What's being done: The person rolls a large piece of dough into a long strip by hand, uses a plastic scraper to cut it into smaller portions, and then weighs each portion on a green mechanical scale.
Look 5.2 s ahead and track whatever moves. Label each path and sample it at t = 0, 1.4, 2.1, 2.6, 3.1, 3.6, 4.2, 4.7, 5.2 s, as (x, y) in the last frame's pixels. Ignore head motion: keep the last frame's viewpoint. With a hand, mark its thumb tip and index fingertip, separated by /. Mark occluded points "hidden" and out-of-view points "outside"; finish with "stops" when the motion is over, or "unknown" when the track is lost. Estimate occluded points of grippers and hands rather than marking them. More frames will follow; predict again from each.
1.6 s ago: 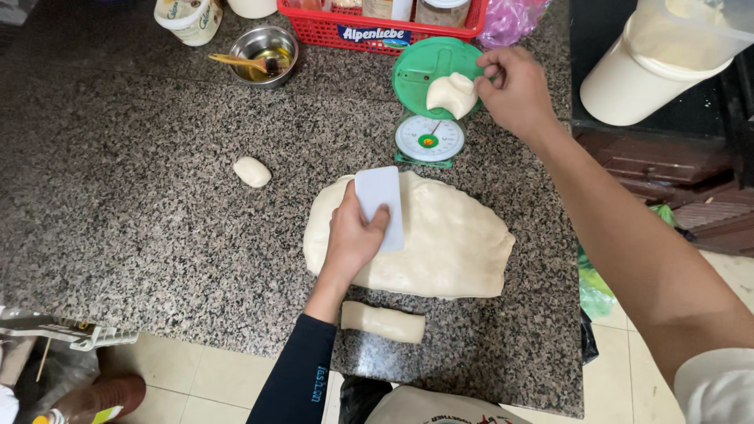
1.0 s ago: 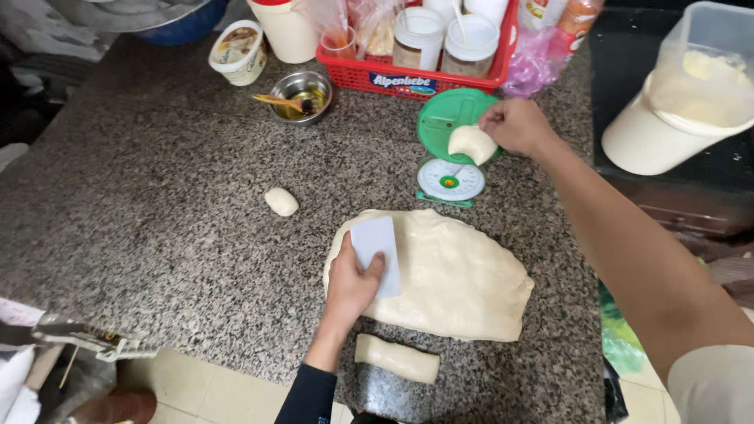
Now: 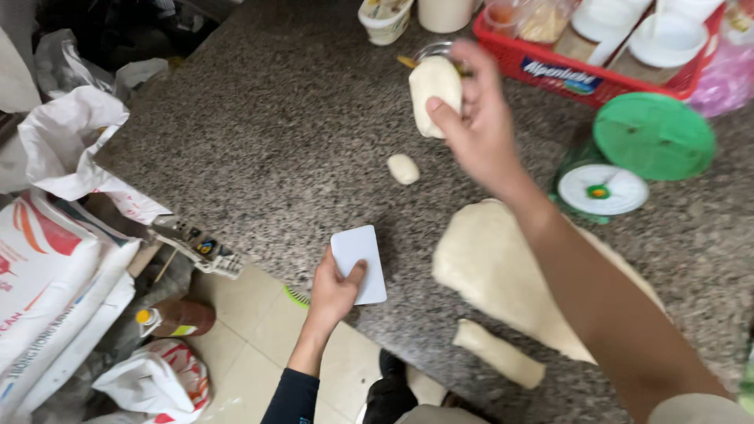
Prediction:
white plastic dough scraper: (359, 263) (385, 296) (429, 308) (410, 305) (393, 263) (525, 243) (510, 260) (447, 320) (468, 319)
small dough portion: (435, 94) (372, 184) stops
small dough portion: hidden hidden (400, 298) (400, 298) (452, 271) (675, 148) stops
strip of dough: (500, 353) (419, 312) (438, 323) (424, 319) (455, 334) (455, 334) (455, 334) (455, 334) (439, 319)
left hand: (363, 262)/(352, 241) (384, 312)/(377, 286) (422, 335)/(420, 308) (409, 330)/(408, 293) (398, 272)/(385, 248) (530, 253)/(520, 220) (519, 267)/(504, 237) (453, 330)/(425, 302) (473, 344)/(459, 320)
right hand: (434, 111)/(457, 63) (418, 333)/(436, 288) (436, 330)/(431, 306) (415, 333)/(423, 307) (446, 287)/(443, 257) (664, 165)/(711, 111) (695, 187)/(725, 167) (482, 344)/(475, 311) (478, 338)/(476, 325)

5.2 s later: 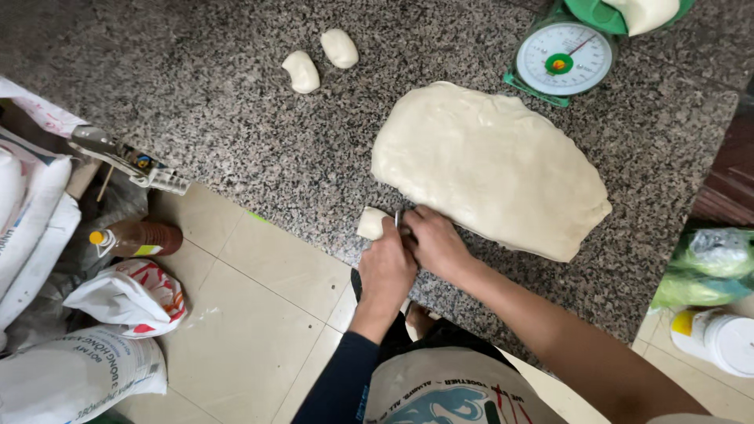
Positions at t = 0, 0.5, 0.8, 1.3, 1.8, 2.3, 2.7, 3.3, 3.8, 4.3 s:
white plastic dough scraper: (398, 221) (402, 210) (468, 158) (494, 136) (454, 152) (371, 198) (400, 235) (402, 235) (263, 172) (182, 79)
small dough portion: (646, 13) (646, 13) (646, 13) (646, 13) (646, 13) (593, 43) (439, 244) (413, 278) (385, 103) (302, 90)
left hand: (401, 247)/(389, 223) (406, 214)/(392, 185) (472, 166)/(457, 128) (497, 143)/(483, 105) (457, 160)/(444, 124) (375, 212)/(364, 184) (386, 258)/(390, 230) (401, 249)/(390, 219) (266, 174)/(246, 155) (179, 77)/(163, 53)
right hand: (411, 241)/(410, 228) (536, 133)/(546, 108) (694, 18)/outside outside outside (582, 48)/(595, 25) (433, 246)/(435, 233) (406, 291)/(412, 269) (379, 104)/(391, 68) (290, 87)/(301, 69)

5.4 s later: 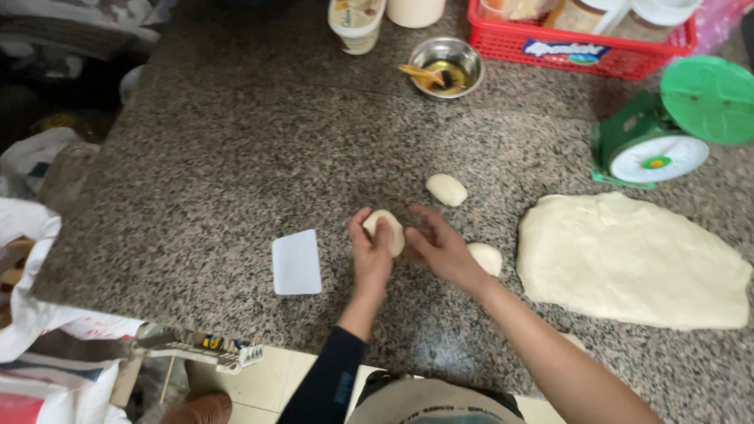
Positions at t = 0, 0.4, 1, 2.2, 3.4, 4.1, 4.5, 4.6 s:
small dough portion: (385, 231) (389, 250) (390, 237) (381, 223) (376, 216) (376, 248) (372, 247) (369, 230)
small dough portion: (484, 259) (469, 254) (467, 232) stops
left hand: (383, 220)/(367, 208) (389, 228)/(384, 213) (420, 229)/(405, 231) (401, 211)/(390, 211) (394, 207)/(385, 190) (396, 244)/(388, 234) (394, 242)/(385, 235) (385, 225)/(375, 219)
right hand: (410, 235)/(414, 210) (457, 259)/(472, 241) (463, 233)/(482, 212) stops

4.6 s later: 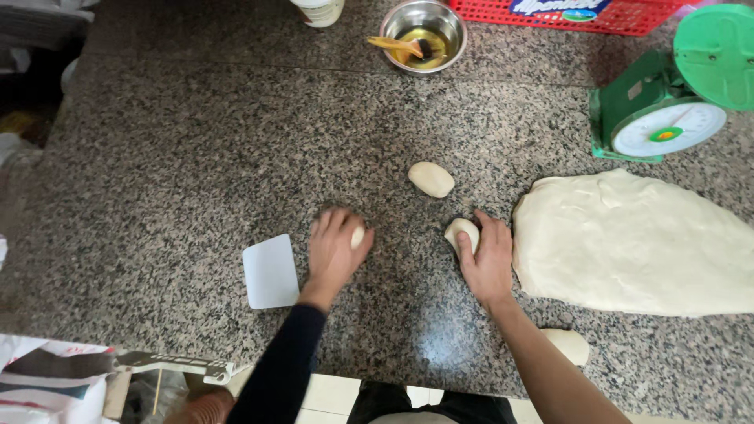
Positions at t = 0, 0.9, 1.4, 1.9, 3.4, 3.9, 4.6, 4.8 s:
small dough portion: (355, 237) (358, 238) (368, 267) (347, 270) (563, 84) stops
small dough portion: (463, 234) (465, 237) (464, 237) (512, 196) (448, 190) (390, 248) (397, 233) (381, 235)
left hand: (372, 233)/(360, 226) (379, 238)/(364, 226) (398, 270)/(383, 256) (369, 281)/(354, 248) (428, 173)/(441, 182) (384, 242)/(374, 219) (399, 215)/(387, 202) (424, 255)/(418, 242)
right hand: (462, 233)/(479, 211) (465, 233)/(478, 215) (460, 239)/(473, 224) (517, 187)/(522, 176) (444, 190)/(454, 160) (393, 228)/(397, 204) (451, 219)/(464, 186) (450, 214)/(463, 183)

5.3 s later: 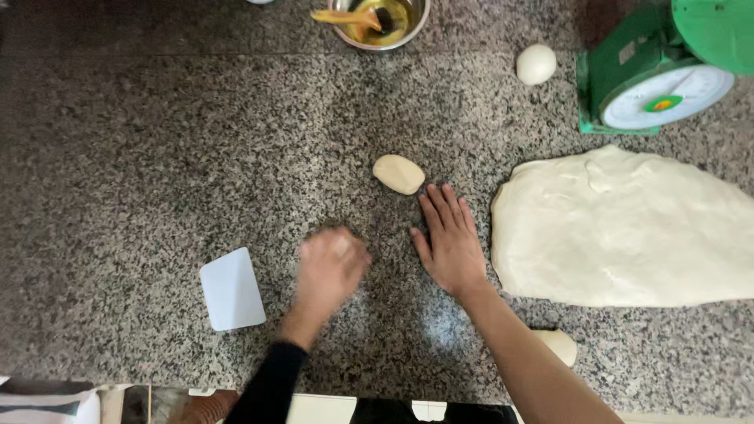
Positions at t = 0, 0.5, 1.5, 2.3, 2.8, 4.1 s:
small dough portion: (338, 247) (326, 235) (345, 230) (339, 224) (344, 245) (346, 244)
left hand: (369, 257)/(360, 247) (346, 225)/(339, 220) (369, 218)/(360, 223) (364, 216)/(350, 215) (367, 233)/(359, 238) (381, 241)/(363, 227)

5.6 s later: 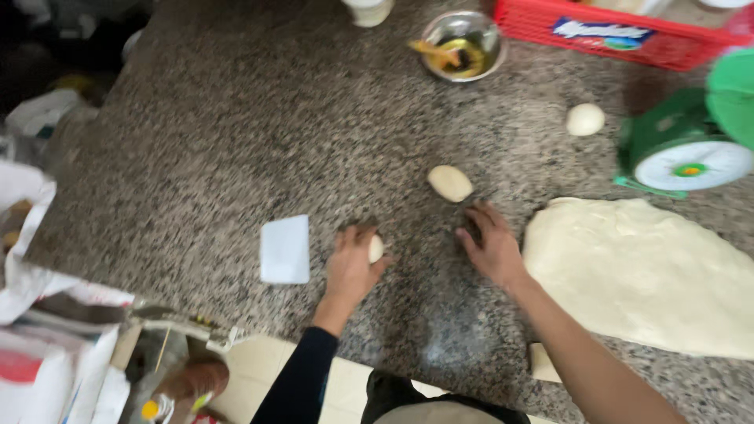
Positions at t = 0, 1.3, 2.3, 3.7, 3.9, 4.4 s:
small dough portion: (373, 247) (536, 106) stops
small dough portion: (449, 183) (449, 183) (449, 183) (361, 208) (383, 230) (378, 234)
left hand: (386, 261)/(372, 230) (464, 137)/(450, 95) (362, 229)/(355, 206) (380, 205)/(369, 198) (412, 230)/(401, 231) (403, 240)/(394, 235)
right hand: (459, 229)/(468, 207) (537, 187)/(551, 168) (402, 234)/(418, 197) (443, 230)/(450, 201) stops

